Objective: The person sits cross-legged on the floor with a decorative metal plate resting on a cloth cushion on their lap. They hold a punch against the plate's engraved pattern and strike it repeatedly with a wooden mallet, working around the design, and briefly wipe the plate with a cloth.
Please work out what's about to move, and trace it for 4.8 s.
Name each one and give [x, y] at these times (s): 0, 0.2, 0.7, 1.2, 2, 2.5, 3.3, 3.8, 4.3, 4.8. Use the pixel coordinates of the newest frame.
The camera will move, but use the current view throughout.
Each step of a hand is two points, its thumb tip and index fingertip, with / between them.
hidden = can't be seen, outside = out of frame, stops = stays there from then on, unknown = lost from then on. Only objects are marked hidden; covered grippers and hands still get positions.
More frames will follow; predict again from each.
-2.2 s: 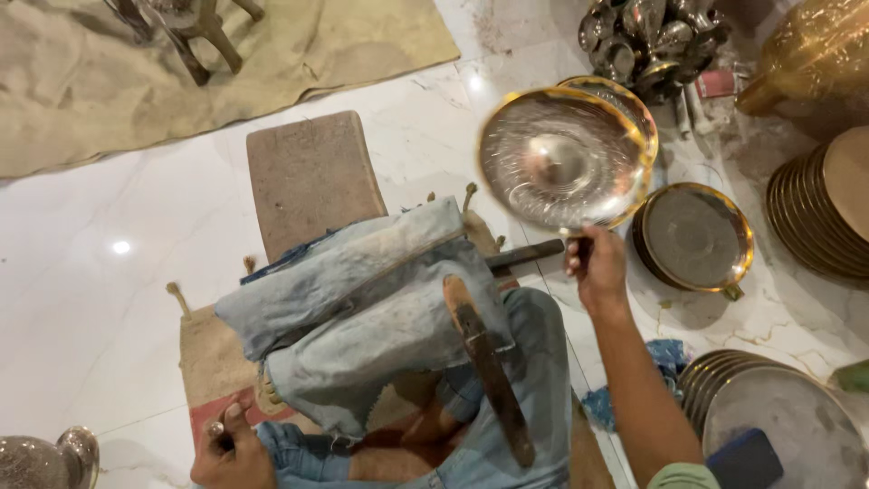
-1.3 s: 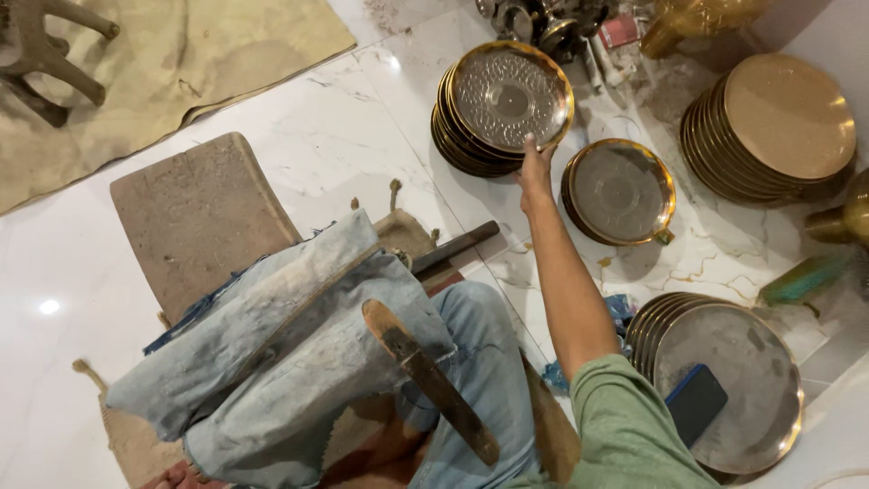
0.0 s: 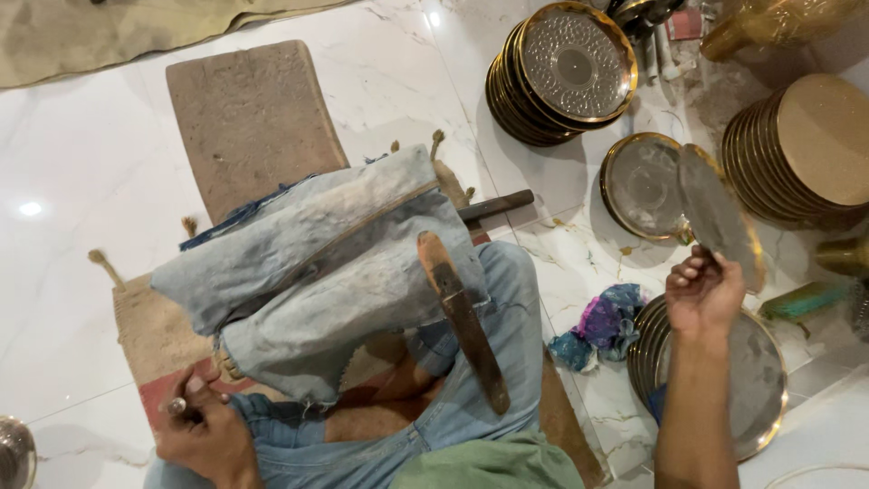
glossy gold-rimmed plate with circle outlines: [720, 217] [644, 210] [323, 248] [310, 251] [305, 245] [302, 243] [307, 246] [312, 240] stops
small metal punch: [178, 403] [181, 410] [187, 404] [197, 350] [195, 282] [180, 291] [202, 291] [204, 288] [205, 286] [196, 287]
blue and purple rag: [600, 327] [600, 327] [600, 327] [575, 337] [296, 212] [289, 322] [294, 262] [165, 256] [143, 243] [474, 260]
left hand: [193, 375]/[200, 371] [193, 379]/[197, 377] [195, 377]/[197, 365] [205, 343]/[200, 327] [205, 269]/[219, 273] [192, 273]/[211, 279] [208, 278]/[221, 287] [213, 275]/[226, 283] [208, 269]/[219, 275] [199, 271]/[209, 272]
right hand: [719, 240]/[694, 235] [627, 273]/[610, 277] [385, 293]/[371, 308] [530, 323]/[578, 272] [330, 155]/[333, 134] [345, 310]/[309, 321] [323, 235]/[303, 211] [268, 210]/[224, 181] [244, 203]/[210, 153] [515, 229]/[497, 203]

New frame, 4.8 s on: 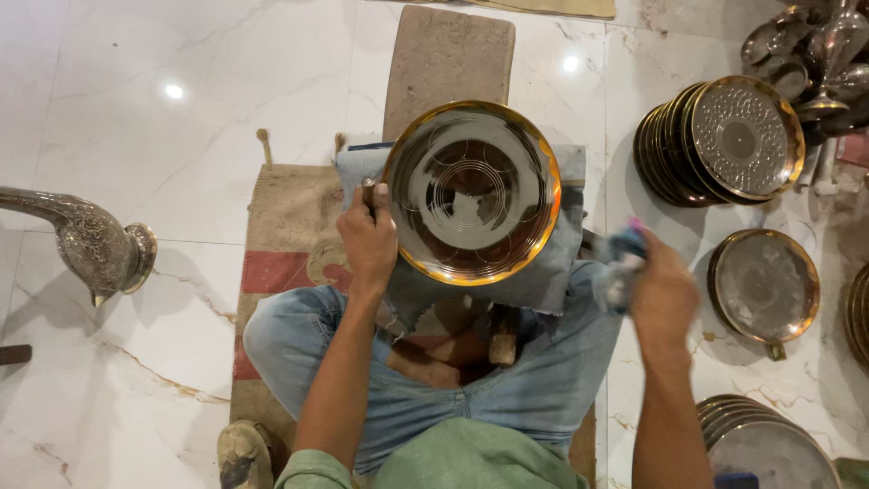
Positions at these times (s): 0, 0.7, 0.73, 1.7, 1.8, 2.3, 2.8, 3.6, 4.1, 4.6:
small metal punch: [368, 192] [382, 243] [381, 243] [496, 213] [503, 219] [501, 223] [440, 234] [434, 216] [471, 261] [522, 323]
long wooden mallet stick: [502, 337] [505, 318] [502, 319] [675, 281] [679, 292] [604, 211] [622, 170] [571, 210] [651, 222] [697, 273]
blue and purple rag: [619, 266] [640, 412] stops
left hand: [379, 179]/[379, 184] [395, 245]/[381, 237] [397, 244]/[383, 235] [495, 236]/[505, 196] [495, 240]/[515, 202] [489, 241]/[513, 207] [466, 233]/[451, 229] [456, 220]/[444, 208] [564, 416]/[590, 394] [500, 355]/[519, 302]
right hand: [642, 264]/[636, 234] [473, 334]/[500, 322] [474, 332]/[499, 320] [599, 332]/[644, 298] [588, 325]/[634, 285] [600, 269]/[608, 208] [573, 217]/[488, 166] [537, 254]/[590, 198] [590, 264]/[657, 222] [637, 270]/[737, 256]

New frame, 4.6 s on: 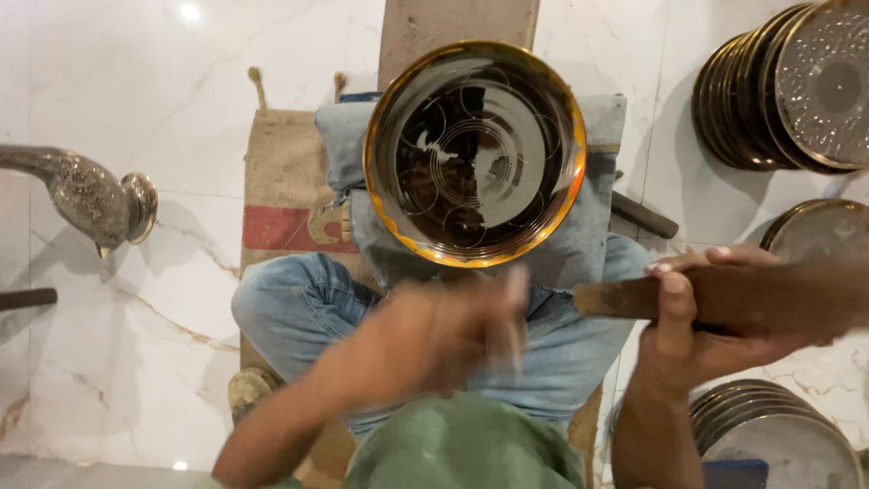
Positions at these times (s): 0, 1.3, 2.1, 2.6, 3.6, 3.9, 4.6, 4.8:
small metal punch: [508, 333] [519, 199] [424, 198] [417, 204] [489, 183] [521, 199] [517, 200] [517, 206]
long wooden mallet stick: [740, 299] [621, 249] [535, 176] [546, 153] [626, 187] [613, 259] [675, 244] [601, 256]
left hand: [479, 366]/[506, 308] [500, 215]/[535, 189] [451, 201]/[437, 196] [451, 201]/[431, 199] [486, 205]/[497, 183] [500, 220]/[524, 197] [497, 225]/[527, 188] [497, 230]/[530, 195]
right hand: [664, 268]/[802, 261] [588, 284]/[645, 231] [562, 190]/[459, 123] [547, 160]/[443, 113] [644, 233]/[626, 154] [608, 279]/[644, 214] [614, 277]/[694, 228] [601, 281]/[651, 220]

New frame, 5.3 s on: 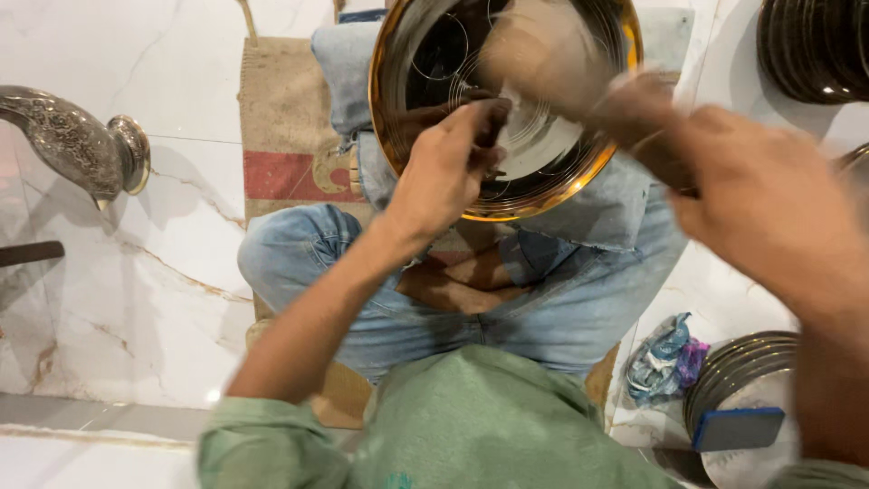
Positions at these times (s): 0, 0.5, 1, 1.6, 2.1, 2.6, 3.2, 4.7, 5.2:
small metal punch: [492, 120] [439, 141] [458, 136] [541, 140] [566, 201] [561, 163] [525, 127] [454, 142] [529, 121]
long wooden mallet stick: [645, 129] [577, 105] [563, 72] [719, 132] [672, 284] [708, 253] [643, 145] [547, 95] [716, 112]
left hand: [497, 150]/[500, 107] [475, 151]/[456, 138] [486, 149]/[467, 131] [527, 172]/[549, 131] [529, 215]/[581, 200] [531, 181]/[579, 152] [510, 154]/[533, 114] [488, 151]/[469, 140] [519, 152]/[536, 112]
right hand: [663, 181]/[654, 76] [645, 116]/[540, 56] [619, 101]/[599, 26] [686, 214]/[694, 129] [610, 290]/[657, 275] [620, 282]/[717, 256] [652, 201]/[701, 118] [643, 136]/[568, 63] [729, 183]/[690, 95]

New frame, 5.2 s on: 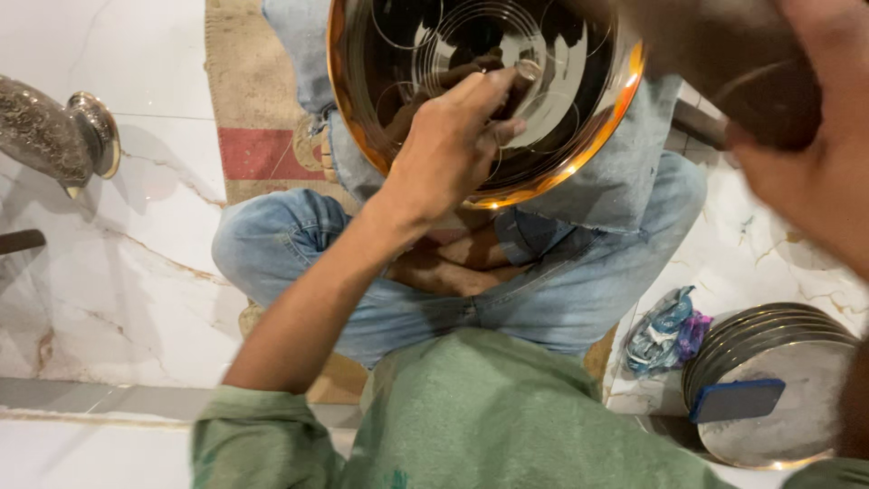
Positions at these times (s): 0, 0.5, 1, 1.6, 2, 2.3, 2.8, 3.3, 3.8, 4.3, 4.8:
small metal punch: [519, 84] [569, 164] [403, 29] [296, 145] [207, 339] [219, 372] [337, 233] [197, 125] [289, 105] [567, 75] [565, 86]
long wooden mallet stick: [740, 68] [677, 239] [665, 244] [585, 227] [577, 241] [574, 256] [579, 250] [575, 235] [577, 241] [619, 228] [736, 133]
left hand: [508, 121]/[527, 74] [536, 182]/[581, 152] [470, 62]/[466, 20] [345, 158]/[325, 132] [248, 327]/[213, 310] [296, 359]/[232, 343] [412, 231]/[366, 205] [241, 124]/[216, 112] [334, 107]/[313, 86] [538, 114]/[589, 58] [536, 115]/[582, 65]
right hand: [748, 153]/[710, 48] [620, 251]/[662, 235] [595, 268]/[682, 236] [539, 247]/[590, 201] [535, 257]/[596, 201] [537, 267]/[603, 207] [563, 249]/[594, 200] [549, 244]/[597, 199] [539, 265]/[611, 218] [574, 263]/[649, 210] [682, 182]/[763, 92]

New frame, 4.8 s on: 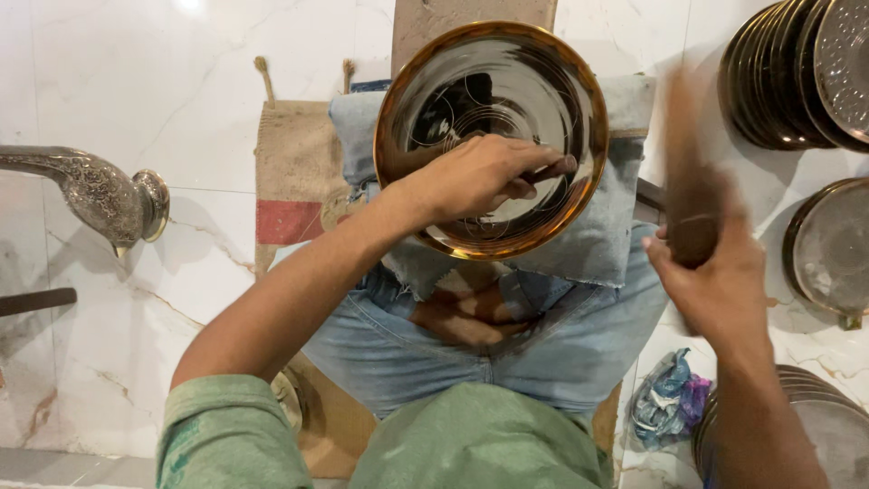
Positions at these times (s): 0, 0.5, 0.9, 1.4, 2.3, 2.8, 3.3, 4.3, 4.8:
small metal punch: [551, 168] [526, 160] [557, 206] [558, 187] [454, 170] [493, 159] [548, 205] [530, 168] [448, 170]
long wooden mallet stick: [690, 204] [650, 173] [671, 268] [727, 273] [576, 147] [635, 146] [686, 266] [630, 209] [543, 138]
left hand: [530, 190]/[563, 153] [522, 190]/[533, 151] [528, 217]/[568, 194] [529, 207]/[570, 177] [483, 182]/[461, 169] [502, 186]/[500, 150] [520, 218]/[551, 197] [505, 194]/[528, 158] [473, 183]/[455, 164]
right hand: [655, 243]/[704, 173] [664, 223]/[686, 138] [620, 297]/[668, 245] [631, 282]/[715, 256] [630, 198]/[544, 109] [656, 214]/[625, 122] [617, 290]/[650, 257] [639, 241]/[681, 179] [619, 187]/[534, 112]

